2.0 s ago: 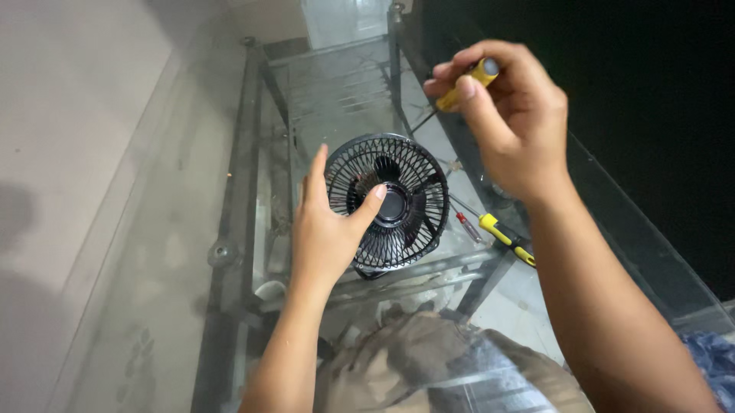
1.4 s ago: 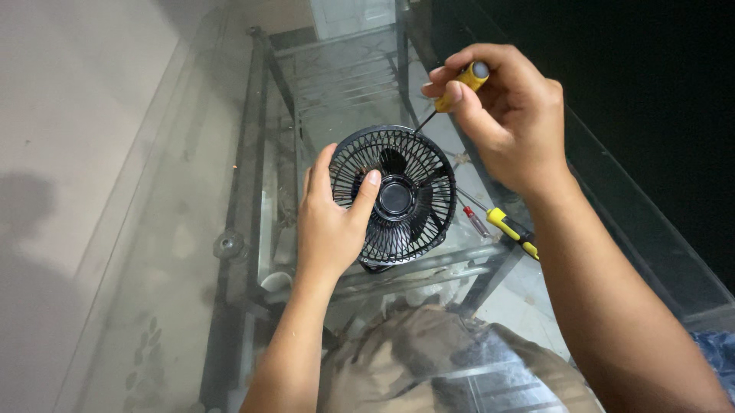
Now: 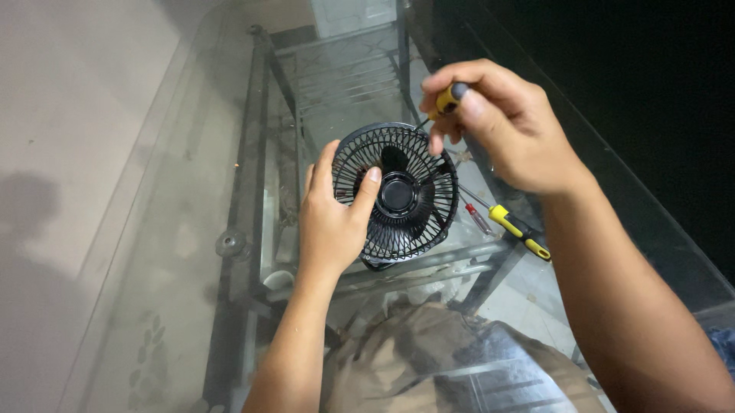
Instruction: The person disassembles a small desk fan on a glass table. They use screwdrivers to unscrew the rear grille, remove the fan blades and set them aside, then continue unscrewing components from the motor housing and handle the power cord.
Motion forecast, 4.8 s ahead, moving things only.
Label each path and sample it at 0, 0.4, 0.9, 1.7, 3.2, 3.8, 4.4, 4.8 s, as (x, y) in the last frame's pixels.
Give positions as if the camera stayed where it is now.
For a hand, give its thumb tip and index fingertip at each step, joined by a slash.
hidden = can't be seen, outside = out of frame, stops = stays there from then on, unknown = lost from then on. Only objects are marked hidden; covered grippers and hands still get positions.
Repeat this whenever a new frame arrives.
small yellow screwdriver with gray cap: (444, 103) (438, 120) (446, 124) (457, 121) (437, 100) (462, 88) (462, 134) (465, 130)
right hand: (458, 110)/(433, 90) (457, 131)/(430, 107) (464, 133)/(435, 115) (442, 145)/(452, 95) (443, 113)/(425, 81) (482, 77)/(468, 59) (441, 147)/(429, 129) (436, 144)/(435, 134)

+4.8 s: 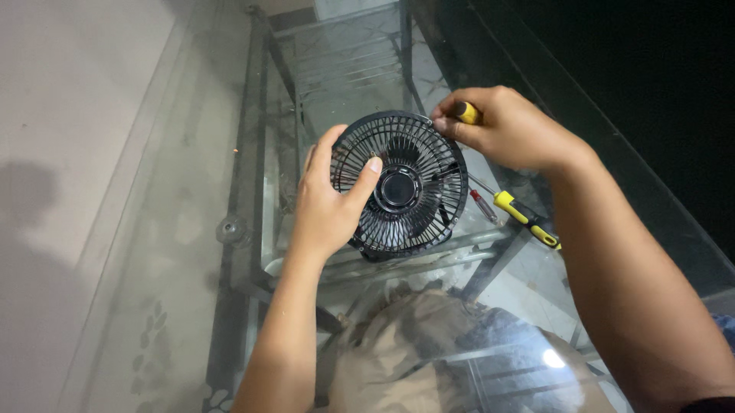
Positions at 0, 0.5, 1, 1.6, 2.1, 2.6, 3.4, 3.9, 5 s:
small black desk fan: (399, 185) (394, 222) (392, 227) stops
small yellow screwdriver with gray cap: (469, 114) (443, 129) (452, 64) (421, 92) (425, 98) (430, 106) (419, 96) (417, 99) (405, 110)
left hand: (376, 161)/(343, 126) (319, 133)/(356, 158) (345, 157)/(368, 168) (340, 164)/(372, 160) (337, 165)/(366, 162) (337, 167)/(370, 160) (337, 166)/(364, 164) (339, 162)/(363, 164) (338, 164)/(368, 160)
right hand: (440, 129)/(437, 119) (413, 148)/(410, 146) (448, 79)/(462, 41) (432, 88)/(440, 59) (432, 99)/(448, 67) (450, 82)/(464, 72) (435, 75)/(444, 62) (443, 77)/(434, 67) (429, 101)/(421, 78)

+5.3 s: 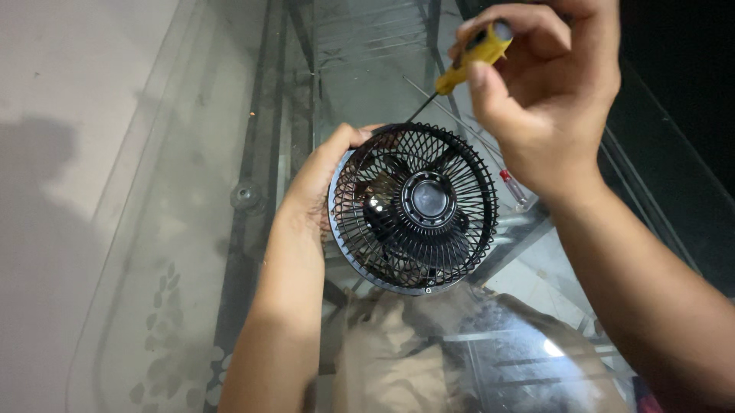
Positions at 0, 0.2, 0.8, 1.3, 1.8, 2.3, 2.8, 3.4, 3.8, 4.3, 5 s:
small black desk fan: (413, 208) (413, 209) (412, 210) (414, 210) (416, 210) (417, 210) (417, 197) (416, 192) (416, 196) stops
small yellow screwdriver with gray cap: (465, 67) (461, 70) (464, 69) (458, 72) (448, 84) (456, 87) (452, 88) (447, 68) (451, 70) (451, 71) (449, 80)
left hand: (364, 135)/(400, 131) (364, 137)/(400, 132) (366, 136)/(399, 135) (368, 138)/(397, 136) (371, 137)/(405, 133) (372, 138)/(405, 132) (373, 126)/(408, 126) (378, 123)/(412, 121) (376, 125)/(408, 125) (375, 128)/(406, 125) (364, 117)/(401, 124)
right hand: (469, 67)/(513, 10) (461, 86)/(494, 34) (473, 68)/(491, 22) (475, 78)/(474, 33) (454, 104)/(467, 56) (452, 99)/(480, 56) (450, 95)/(460, 57) (439, 86)/(449, 41) (455, 70)/(464, 23) (453, 73)/(473, 22) (468, 70)/(470, 38)

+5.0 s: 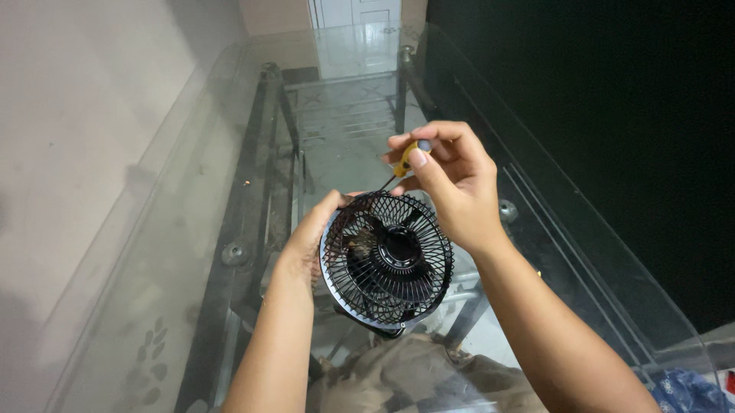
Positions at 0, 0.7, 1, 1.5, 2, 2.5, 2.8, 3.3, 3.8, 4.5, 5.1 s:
small black desk fan: (386, 262) (389, 260) (392, 259) (392, 260) (389, 261) (376, 264) (373, 265) (381, 262) (376, 243) (382, 227) (361, 189)
small yellow screwdriver with gray cap: (405, 163) (425, 148) (433, 164) (392, 164) (390, 163) (427, 156) (452, 151) (499, 142) (476, 143) (456, 138) (445, 145)
left hand: (339, 190)/(371, 196) (348, 198)/(373, 197) (350, 197)/(379, 196) (354, 196)/(379, 198) (351, 197)/(376, 198) (342, 203)/(368, 199) (338, 201)/(364, 199) (339, 195)/(341, 181) (366, 197)/(350, 174) (421, 237)/(387, 182) (416, 236)/(373, 167)
right hand: (419, 157)/(419, 135) (436, 137)/(433, 115) (405, 174)/(408, 171) (383, 190)/(416, 186) (386, 188)/(406, 185) (489, 194)/(492, 188) (488, 208)/(492, 201) (480, 143)/(492, 131) (480, 126)/(473, 117) (467, 123)/(455, 109) (455, 126)/(438, 113)

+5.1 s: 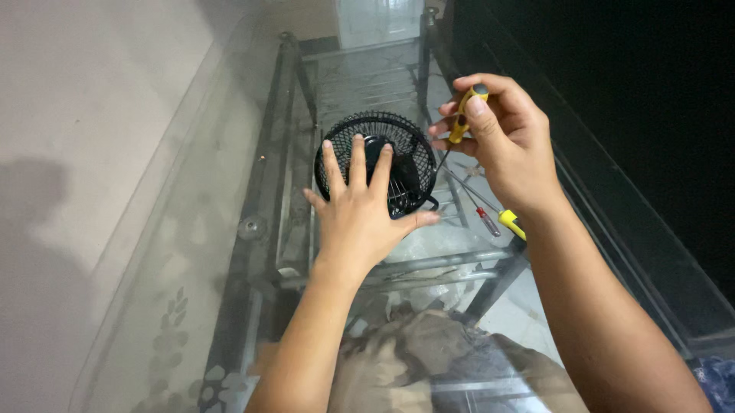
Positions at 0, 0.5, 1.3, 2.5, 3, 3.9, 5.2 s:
small black desk fan: (376, 168) (390, 172) stops
small yellow screwdriver with gray cap: (463, 120) (484, 116) (480, 116) (423, 167) (424, 166) (425, 166) (426, 175)
left hand: (431, 217)/(388, 144) (399, 220)/(411, 160) (407, 230)/(413, 166) (421, 218)/(385, 168) stops
right hand: (474, 99)/(457, 85) (493, 99)/(478, 84) (488, 100)/(479, 85) (424, 159)/(416, 142) (423, 159)/(418, 140) (418, 167)/(415, 144) (433, 169)/(420, 149)

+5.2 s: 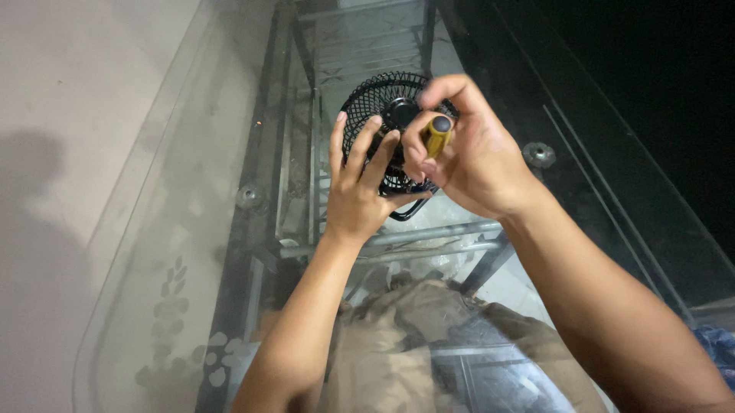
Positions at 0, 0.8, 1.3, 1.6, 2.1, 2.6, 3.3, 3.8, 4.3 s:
small yellow screwdriver with gray cap: (436, 140) (438, 150) (469, 124) (478, 117) (479, 110) (474, 118) (474, 118) (434, 144) (422, 155)
right hand: (444, 134)/(431, 113) (475, 127)/(436, 124) (455, 134)/(457, 122) (452, 115)/(462, 120) (460, 106)/(466, 117) (451, 116)/(457, 110) (449, 118)/(461, 110) (464, 137)/(428, 117) (451, 153)/(420, 139)

